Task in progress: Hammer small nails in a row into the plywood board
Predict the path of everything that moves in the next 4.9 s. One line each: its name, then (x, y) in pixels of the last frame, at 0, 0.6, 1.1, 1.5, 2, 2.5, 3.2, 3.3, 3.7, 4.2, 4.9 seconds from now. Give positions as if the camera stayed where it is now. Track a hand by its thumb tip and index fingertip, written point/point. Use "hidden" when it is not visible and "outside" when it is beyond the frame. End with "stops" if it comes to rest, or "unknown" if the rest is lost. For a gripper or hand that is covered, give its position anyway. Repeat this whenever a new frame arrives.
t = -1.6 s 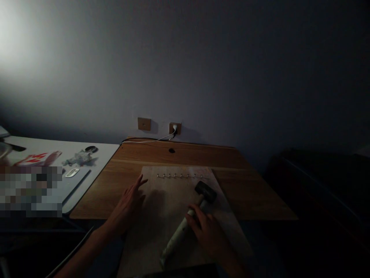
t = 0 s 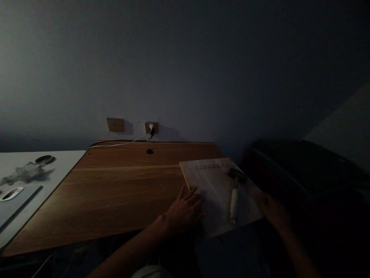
plywood board: (220, 193) (204, 197) (171, 208) (157, 214) stops
left hand: (205, 215)/(207, 200) (175, 202)/(180, 201) (130, 213)/(138, 205) (111, 219)/(121, 209) (129, 187)/(133, 182) (138, 180)/(142, 175) (136, 172)/(137, 169) (134, 168)/(136, 166) (141, 177)/(143, 175) (141, 170)/(139, 175) unknown
right hand: (260, 196)/(261, 194) (256, 209)/(253, 206) (227, 211)/(223, 208) (213, 215)/(209, 209) (209, 203)/(207, 198) (197, 182)/(194, 178) (178, 167)/(177, 169) (181, 164)/(178, 167) (172, 172)/(176, 173) (176, 161)/(175, 166) (166, 176)/(167, 176)

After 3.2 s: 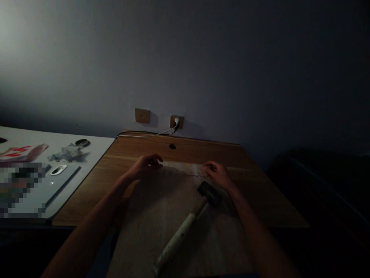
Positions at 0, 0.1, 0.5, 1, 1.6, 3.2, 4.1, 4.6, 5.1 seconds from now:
left hand: (161, 166)/(161, 162) (160, 161)/(161, 159) (166, 171)/(167, 169) (166, 165)/(163, 169) unknown
right hand: (204, 167)/(203, 168) (209, 164)/(204, 166) (197, 171)/(200, 173) (204, 161)/(202, 166) (190, 174)/(192, 174) (191, 156)/(190, 161) (169, 161)/(169, 162) (159, 160)/(153, 157) (162, 155)/(157, 151)

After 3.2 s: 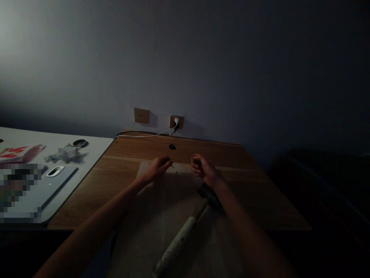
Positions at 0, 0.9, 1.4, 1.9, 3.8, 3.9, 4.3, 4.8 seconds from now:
rubber mallet with pale handle: (192, 221) (192, 221) (192, 221) (192, 221) (222, 218) (221, 218) (229, 217) (229, 217)
left hand: (172, 162)/(167, 167) (166, 156)/(168, 165) unknown
right hand: (192, 157)/(190, 163) (169, 162)/(169, 163) (158, 161)/(152, 158) (162, 156)/(156, 152) (218, 219)/(219, 199) (217, 218)/(217, 201) (222, 210)/(223, 197) (222, 209)/(221, 200)

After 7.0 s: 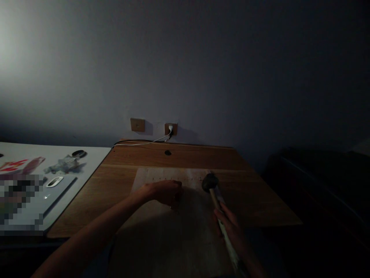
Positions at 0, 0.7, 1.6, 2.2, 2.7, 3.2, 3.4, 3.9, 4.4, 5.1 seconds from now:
rubber mallet with pale handle: (219, 213) (220, 214) (219, 210) (207, 203) (214, 209) (214, 220) (214, 220) (213, 219) (214, 217) (202, 202)
left hand: (176, 206)/(175, 203) (189, 178)/(189, 181) (189, 180)/(195, 174) (190, 179)/(195, 171) (183, 190)/(188, 186) (181, 178)/(187, 179) (182, 177)/(186, 176) (181, 177)/(186, 177) (181, 178)/(185, 178) (183, 179)/(187, 172)
right hand: (215, 207)/(214, 200) (214, 207)/(213, 201) (214, 202)/(212, 198) (200, 195)/(201, 200) (207, 203)/(206, 208) (210, 215)/(209, 208) (210, 215)/(209, 207) (210, 214)/(210, 207) (208, 213)/(207, 207) (195, 197)/(196, 200)

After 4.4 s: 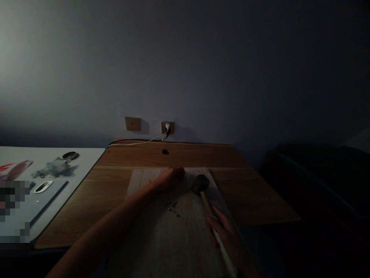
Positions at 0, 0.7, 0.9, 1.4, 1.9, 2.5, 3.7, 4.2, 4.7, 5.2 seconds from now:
rubber mallet with pale handle: (212, 218) (201, 203) (201, 203) (208, 219) (207, 219) (209, 221) (194, 204) (195, 207) (199, 218) (198, 218)
left hand: (179, 178)/(182, 177) (181, 179)/(184, 171) (181, 180)/(185, 172) (168, 198)/(172, 194) (170, 182)/(175, 180) (173, 178)/(176, 177) (173, 180)/(178, 170) (172, 180)/(177, 172) (163, 204)/(162, 203) (167, 190)/(167, 192)
right hand: (206, 214)/(205, 207) (193, 197)/(194, 200) (192, 196)/(194, 201) (201, 215)/(199, 209) (201, 215)/(200, 206) (202, 214)/(199, 206) (184, 198)/(185, 201) (187, 202)/(188, 203) (192, 214)/(192, 204) (191, 213)/(192, 203)

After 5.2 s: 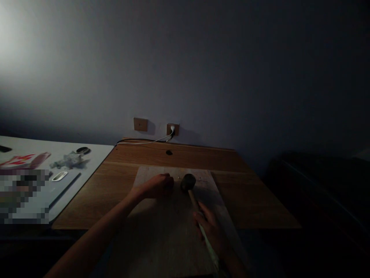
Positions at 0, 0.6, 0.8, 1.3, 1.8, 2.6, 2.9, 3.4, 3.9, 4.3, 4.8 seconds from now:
rubber mallet with pale handle: (199, 216) (200, 216) (200, 216) (201, 216) (202, 214) (189, 202) (189, 202) (199, 214) (199, 216) (201, 218) (204, 218)
left hand: (170, 188)/(170, 190) (167, 178)/(172, 174) (167, 177)/(172, 175) (167, 178)/(172, 177) (168, 178)/(173, 178) (169, 179)/(174, 170) (169, 179)/(174, 168) (174, 191)/(175, 187) (173, 193)/(173, 196) (163, 177)/(165, 176) (163, 175)/(167, 175)
right hand: (193, 211)/(194, 202) (193, 210)/(192, 203) (193, 210)/(192, 202) (193, 211)/(191, 203) (194, 209)/(192, 207) (180, 191)/(181, 195) (179, 193)/(180, 196) (191, 209)/(191, 210) (194, 212)/(195, 203) (195, 210)/(197, 202) (190, 200)/(190, 197)

